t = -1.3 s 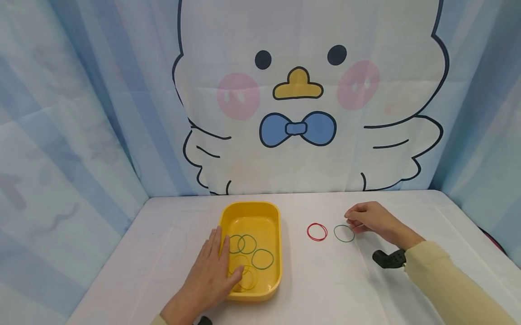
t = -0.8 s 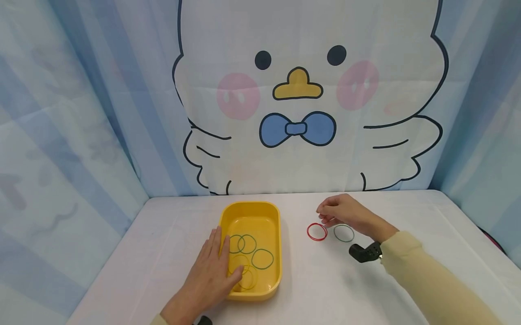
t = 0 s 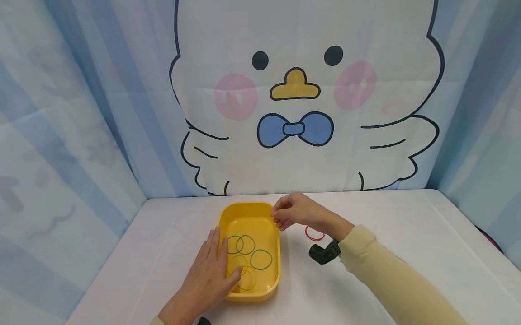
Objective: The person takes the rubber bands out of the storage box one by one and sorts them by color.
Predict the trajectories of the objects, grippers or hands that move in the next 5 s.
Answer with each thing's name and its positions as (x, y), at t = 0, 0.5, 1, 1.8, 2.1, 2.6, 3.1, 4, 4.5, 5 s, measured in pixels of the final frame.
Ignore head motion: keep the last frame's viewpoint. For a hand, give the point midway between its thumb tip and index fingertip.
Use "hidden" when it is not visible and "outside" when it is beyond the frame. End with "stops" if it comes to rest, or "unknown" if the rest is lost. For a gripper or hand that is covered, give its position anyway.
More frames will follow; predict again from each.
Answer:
green rubber band: (260, 259) (260, 259) (260, 259) (260, 259) (260, 259) (260, 259) (259, 262) (251, 247) (246, 245) (252, 243)
right hand: (273, 215) (253, 229) (253, 233) (254, 239) (257, 242) (255, 246) (255, 249) (247, 244) (247, 238) (255, 232)

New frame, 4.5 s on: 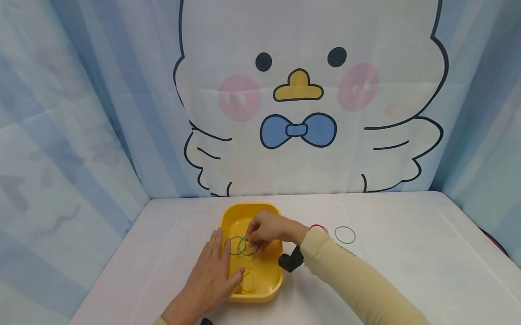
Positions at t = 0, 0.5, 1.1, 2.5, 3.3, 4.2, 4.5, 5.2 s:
green rubber band: (249, 246) (255, 243) (277, 230) (332, 231) (341, 236) stops
right hand: (250, 239) (258, 232) (280, 220) (337, 222) (345, 226) (336, 215) (317, 211) (285, 210)

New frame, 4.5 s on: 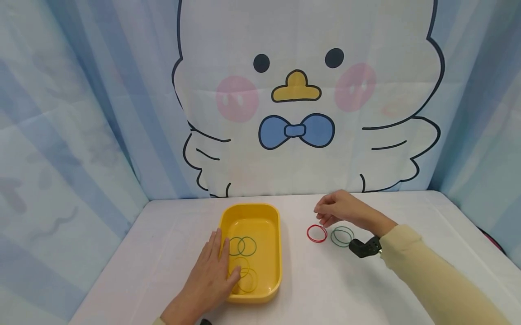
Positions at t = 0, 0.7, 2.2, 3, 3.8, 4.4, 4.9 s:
right hand: (316, 211) (284, 210) (250, 233) (252, 239) (252, 242) (250, 241) (249, 239)

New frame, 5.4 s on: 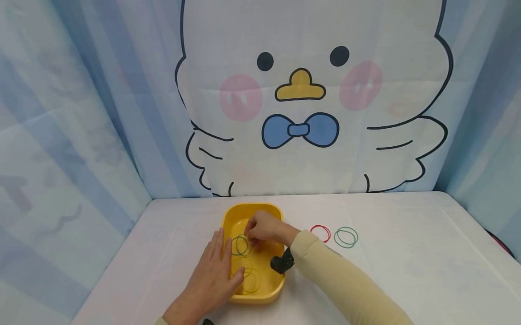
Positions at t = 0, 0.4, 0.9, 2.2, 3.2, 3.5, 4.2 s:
green rubber band: (243, 246) (246, 241) (254, 233) (294, 220) (331, 227) (338, 231) (347, 234)
right hand: (248, 235) (250, 231) (257, 225) (299, 211) (335, 218) (341, 221) (351, 225)

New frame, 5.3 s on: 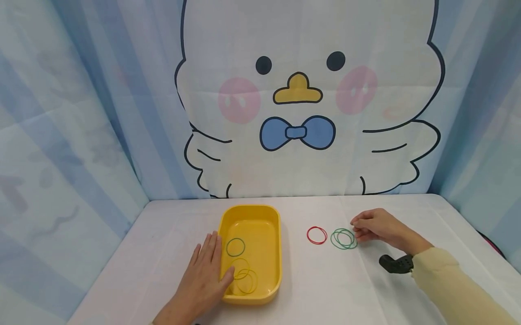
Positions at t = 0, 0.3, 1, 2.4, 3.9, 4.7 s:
right hand: (352, 222) (337, 216) (300, 211) (250, 230) (242, 242) (244, 243)

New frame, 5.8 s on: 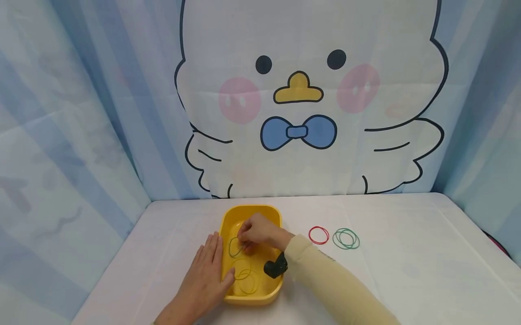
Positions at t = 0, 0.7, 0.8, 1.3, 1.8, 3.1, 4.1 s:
green rubber band: (236, 247) (246, 238) (247, 237) (255, 232) (266, 231) (312, 227) (339, 234)
right hand: (241, 237) (249, 228) (250, 227) (258, 222) (270, 220) (315, 217) (343, 222)

